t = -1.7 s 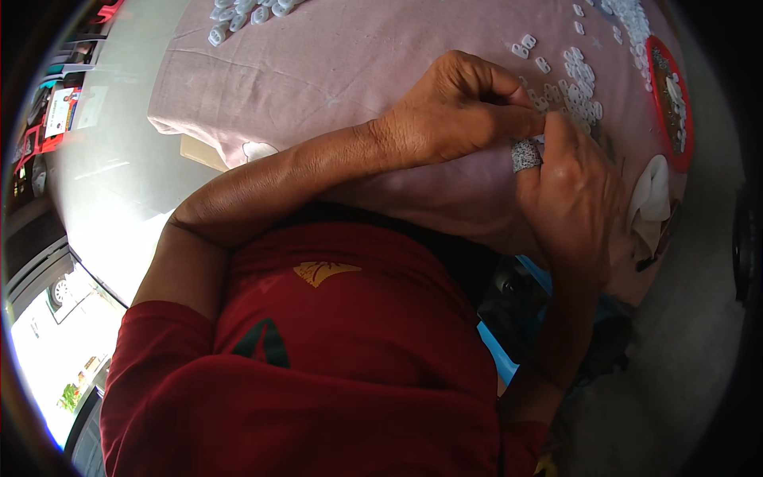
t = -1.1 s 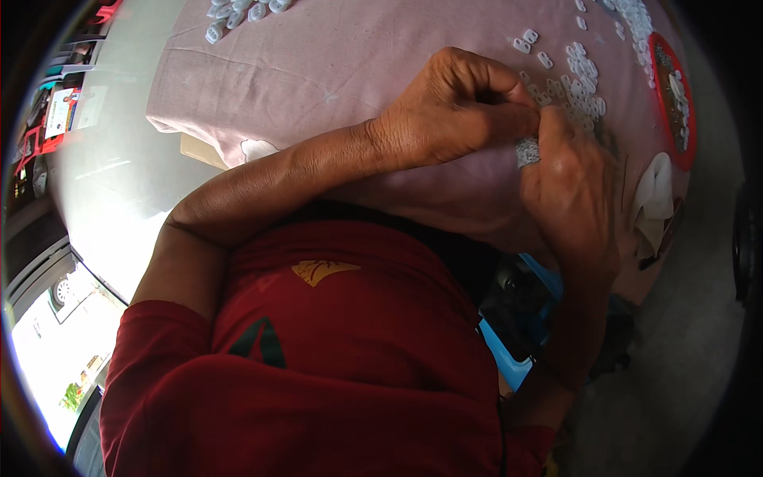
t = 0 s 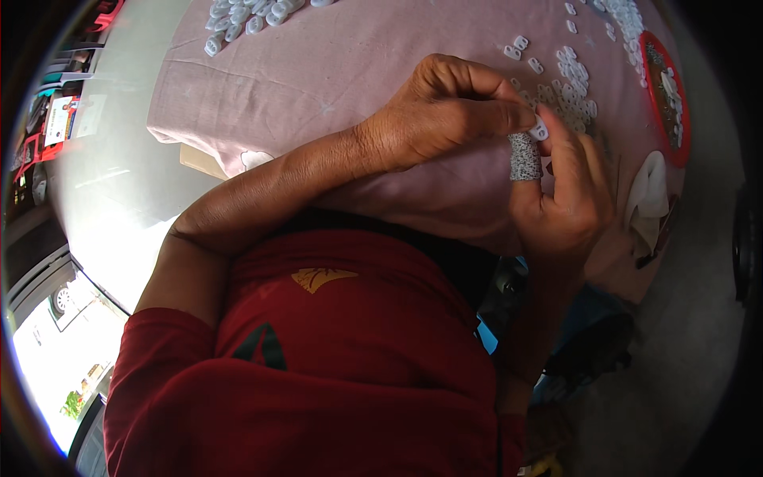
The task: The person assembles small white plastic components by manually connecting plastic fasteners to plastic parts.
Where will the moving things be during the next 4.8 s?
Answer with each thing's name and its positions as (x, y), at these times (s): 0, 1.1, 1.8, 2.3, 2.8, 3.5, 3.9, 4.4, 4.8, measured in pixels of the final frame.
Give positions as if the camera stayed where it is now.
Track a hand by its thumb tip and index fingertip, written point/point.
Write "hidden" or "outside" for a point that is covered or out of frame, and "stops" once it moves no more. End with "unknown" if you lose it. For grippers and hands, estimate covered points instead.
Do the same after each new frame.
white plastic clip: (538, 129) (487, 97) (521, 163) (431, 63) (225, 12) (175, 30) (193, 34) hidden hidden
left hand: (520, 118)/(530, 124) (476, 80)/(476, 95) (514, 156)/(509, 162) (411, 63)/(407, 66) (214, 22)/(215, 16) (171, 37)/(169, 33) (185, 39)/(186, 33) (192, 27)/(186, 10) (485, 95)/(500, 81)
right hand: (543, 147)/(545, 108) (580, 171)/(589, 138) (515, 183)/(536, 149) (524, 203)/(547, 171) (625, 344)/(642, 348) (625, 355)/(638, 347) (568, 220)/(584, 195) (576, 163)/(572, 125) (581, 150)/(578, 110)

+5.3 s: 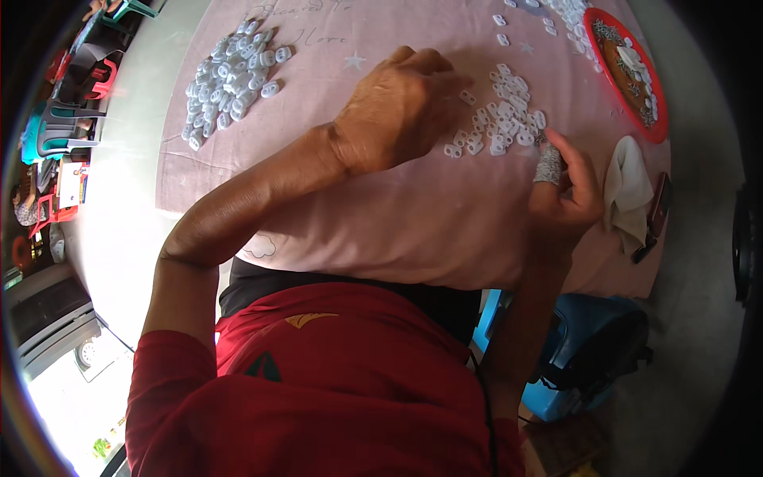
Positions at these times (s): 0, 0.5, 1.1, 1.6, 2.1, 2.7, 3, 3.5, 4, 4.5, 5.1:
white plastic clip half: hidden hidden (453, 102) (486, 134) (497, 160) (495, 162) (496, 166) (498, 168) (497, 162) (500, 157) (498, 166)
small metal wire spring: hidden hidden hidden hidden hidden hidden hidden hidden hidden (523, 175) (504, 176)
left hand: (458, 113)/(467, 96) (457, 124)/(463, 110) (446, 115)/(449, 100) (479, 139)/(490, 132) (492, 163)/(506, 158) (489, 161)/(499, 157) (490, 165)/(503, 160) (490, 166)/(502, 160) (488, 159)/(495, 154) (487, 166)/(500, 157) (492, 171)/(504, 163)
right hand: (554, 159)/(549, 132) (599, 169)/(602, 151) (558, 178)/(553, 146) (561, 162)/(564, 153) (558, 169)/(555, 154) (564, 206)/(563, 179) (569, 229)/(561, 190) (556, 220)/(553, 186) (555, 225)/(558, 191) (528, 195)/(531, 173) (513, 190)/(522, 168)

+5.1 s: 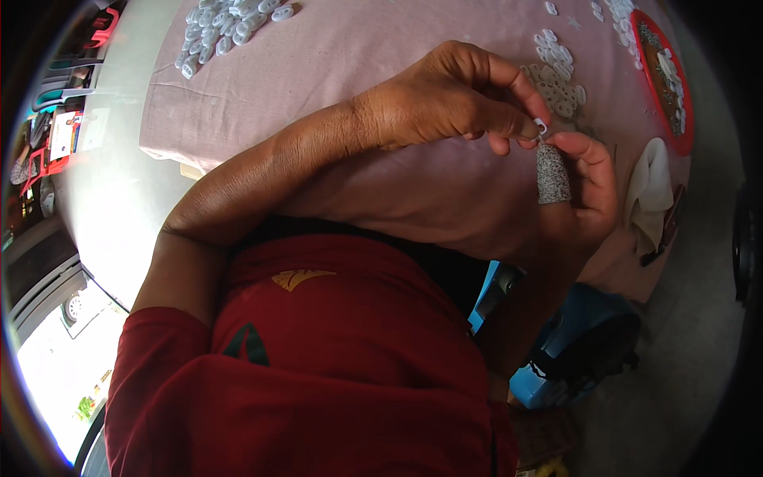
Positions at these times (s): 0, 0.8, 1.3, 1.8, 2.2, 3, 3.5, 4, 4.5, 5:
white plastic clip half: (540, 126) (531, 127) (539, 122) (534, 126) (528, 107) (477, 52) (489, 61) (512, 87) stops
small metal wire spring: (541, 140) (536, 134) (536, 135) (535, 131) (532, 116) (512, 85) (498, 67) (509, 78) (519, 90) (521, 94)
left hand: (534, 130)/(546, 125) (521, 132)/(535, 127) (530, 125)/(538, 120) (526, 129)/(534, 124) (522, 104)/(529, 101) (471, 41)/(478, 42) (479, 56)/(488, 54) (504, 90)/(515, 87) (502, 82)/(509, 79) (504, 90)/(510, 85)
right hand: (548, 157)/(562, 136) (540, 149)/(550, 131) (555, 154)/(558, 137) (542, 147)/(543, 136) (561, 145)/(560, 120) (560, 146)/(548, 99) (553, 121)/(544, 82) (546, 113)/(536, 84) (542, 119)/(540, 96) (555, 115)/(546, 95)

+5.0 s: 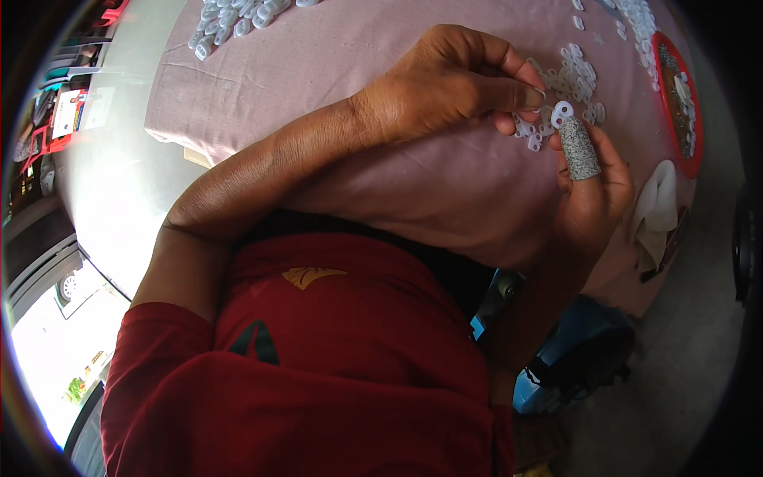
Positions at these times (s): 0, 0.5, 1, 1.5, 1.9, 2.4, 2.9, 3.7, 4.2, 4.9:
white plastic clip half: (540, 98) (538, 101) (538, 102) (541, 107) (538, 110) (539, 113) (543, 116) (544, 116) (538, 124) (539, 121)
white plastic clip half: (561, 113) (559, 116) (556, 115) (552, 115) (548, 113) (549, 108) (553, 108) (545, 116) (539, 124) (541, 121)
left hand: (532, 101)/(537, 96) (531, 105)/(537, 102) (531, 104)/(537, 100) (536, 103)/(541, 99) (533, 105)/(534, 102) (533, 105)/(536, 106) (544, 102)/(543, 96) (545, 102)/(538, 105) (538, 107)/(532, 113) (541, 109)/(534, 114)
right hand: (577, 131)/(569, 109) (573, 132)/(566, 109) (570, 131)/(563, 107) (563, 132)/(558, 115) (559, 133)/(552, 111) (556, 131)/(549, 106) (560, 131)/(557, 104) (531, 117)/(552, 91) stops

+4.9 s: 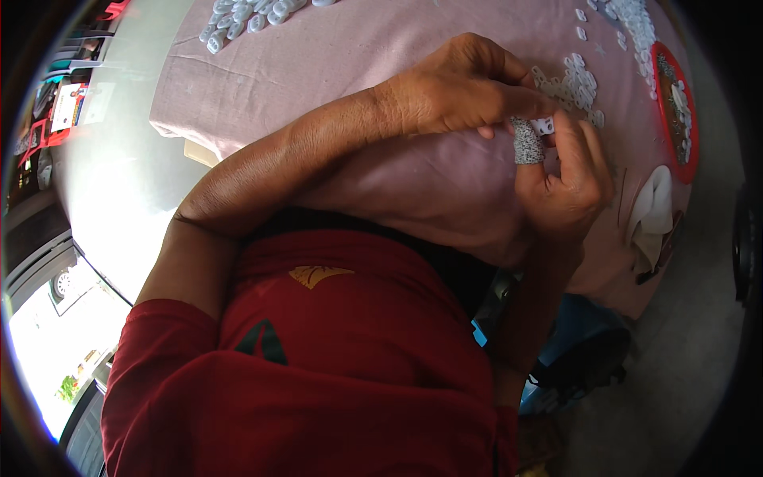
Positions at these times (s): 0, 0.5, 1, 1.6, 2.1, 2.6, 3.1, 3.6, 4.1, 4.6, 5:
white plastic clip half: (542, 125) (540, 122) (539, 118) (542, 111) (546, 105) (551, 113) hidden hidden hidden hidden hidden
white plastic clip half: (544, 125) (541, 122) (540, 118) (544, 111) (548, 104) (553, 113) hidden hidden hidden hidden hidden
white plastic clip half: hidden hidden hidden hidden hidden hidden hidden hidden (522, 78) (526, 82) (537, 90)
left hand: (544, 114)/(537, 119) (544, 108)/(536, 117) (537, 103)/(536, 109) (532, 107)/(536, 109) (540, 87)/(544, 93) (542, 95)/(545, 102) outside (521, 99)/(529, 81) (515, 83)/(526, 74) (517, 83)/(528, 76) (521, 90)/(531, 84)
right hand: (535, 121)/(552, 102) (544, 137)/(551, 123) (551, 134)/(556, 118) (550, 137)/(549, 125) (544, 120)/(553, 79) (545, 123)/(555, 94) (557, 138)/(551, 106) (601, 156)/(609, 143) (592, 203)/(596, 175) (601, 211)/(604, 179) (598, 191)/(601, 164)

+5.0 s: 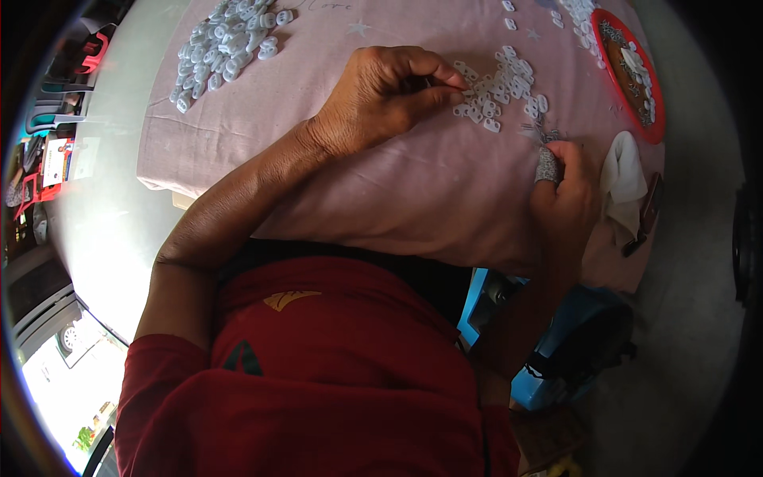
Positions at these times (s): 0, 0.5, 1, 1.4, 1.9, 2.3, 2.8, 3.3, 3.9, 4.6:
white plastic clip half: (466, 92) (465, 105) (468, 105) (471, 109) (476, 120) (474, 123) (473, 124) (471, 124) (472, 119) (472, 110)
small metal wire spring: hidden (505, 120) (498, 128) (491, 128) (485, 126) (484, 129) (483, 129) (478, 129) (480, 125) (479, 117)
left hand: (451, 96)/(460, 88) (458, 115)/(482, 99) (453, 111)/(477, 98) (459, 111)/(470, 108) (469, 122)/(473, 117) (469, 126)/(473, 119) (467, 128)/(473, 122) (465, 131)/(469, 124) (466, 121)/(471, 115) (464, 117)/(474, 114)
right hand: (557, 174)/(555, 146) (514, 146)/(516, 116) (513, 146)/(510, 124) (506, 149)/(506, 124) (495, 151)/(498, 123) (496, 155)/(497, 126) (493, 155)/(495, 127) (489, 149)/(489, 125) (488, 140)/(490, 125) (535, 135)/(531, 108)

